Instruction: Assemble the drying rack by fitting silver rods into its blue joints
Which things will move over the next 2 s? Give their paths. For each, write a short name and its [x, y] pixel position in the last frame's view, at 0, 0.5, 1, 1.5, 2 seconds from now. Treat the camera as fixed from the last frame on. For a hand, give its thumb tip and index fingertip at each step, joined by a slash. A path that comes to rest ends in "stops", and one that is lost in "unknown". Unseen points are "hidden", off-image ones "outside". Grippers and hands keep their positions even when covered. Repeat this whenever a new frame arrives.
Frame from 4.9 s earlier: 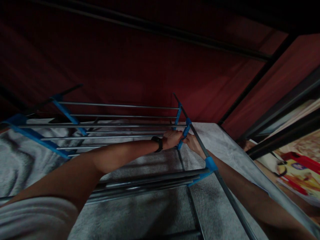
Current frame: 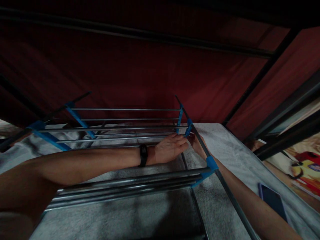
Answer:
left hand: [181, 148]/[184, 148] [180, 130]/[180, 131] [182, 128]/[187, 127] [182, 128]/[186, 126] [182, 128]/[185, 128]

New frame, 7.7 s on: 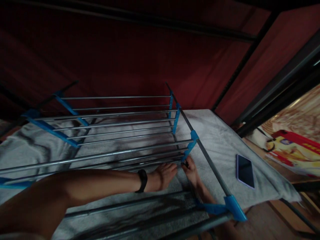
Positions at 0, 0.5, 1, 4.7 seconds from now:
right hand: [183, 164]/[181, 157] [183, 165]/[181, 158] [183, 165]/[180, 158] [142, 194]/[142, 187]

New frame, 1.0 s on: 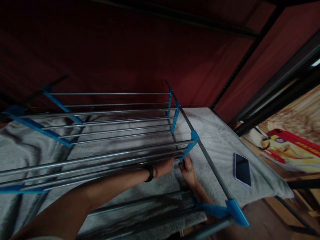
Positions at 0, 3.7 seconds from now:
left hand: [174, 163]/[181, 155] [27, 206]/[29, 204]
right hand: [181, 164]/[179, 158] [140, 198]/[140, 190]

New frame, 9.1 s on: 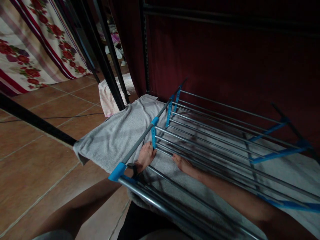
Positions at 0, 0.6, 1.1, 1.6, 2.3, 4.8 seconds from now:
silver drying rack with blue joints: [210, 153] [211, 153] [208, 150] [201, 150] [203, 150] [210, 151]
left hand: [155, 150]/[155, 148] [155, 149]/[155, 147] [155, 147]/[154, 146] [155, 147]/[153, 147] [154, 150]/[150, 151] [132, 188]/[131, 180]
right hand: [172, 158]/[172, 161] [172, 158]/[172, 159] [198, 193]/[188, 185] unknown

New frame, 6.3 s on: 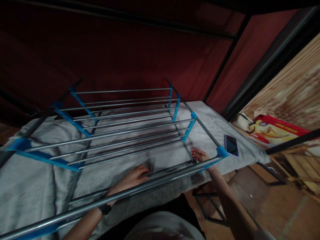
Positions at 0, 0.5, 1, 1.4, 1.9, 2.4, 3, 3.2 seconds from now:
silver drying rack with blue joints: [133, 137] [134, 135] [132, 136] [132, 137] [140, 137] [137, 141] stops
right hand: [194, 154]/[192, 151] [200, 160]/[199, 164] [203, 163]/[201, 164] [197, 181]/[197, 179] [176, 182]/[176, 179] [173, 186]/[172, 186] [123, 204]/[119, 200] [121, 201]/[122, 202]

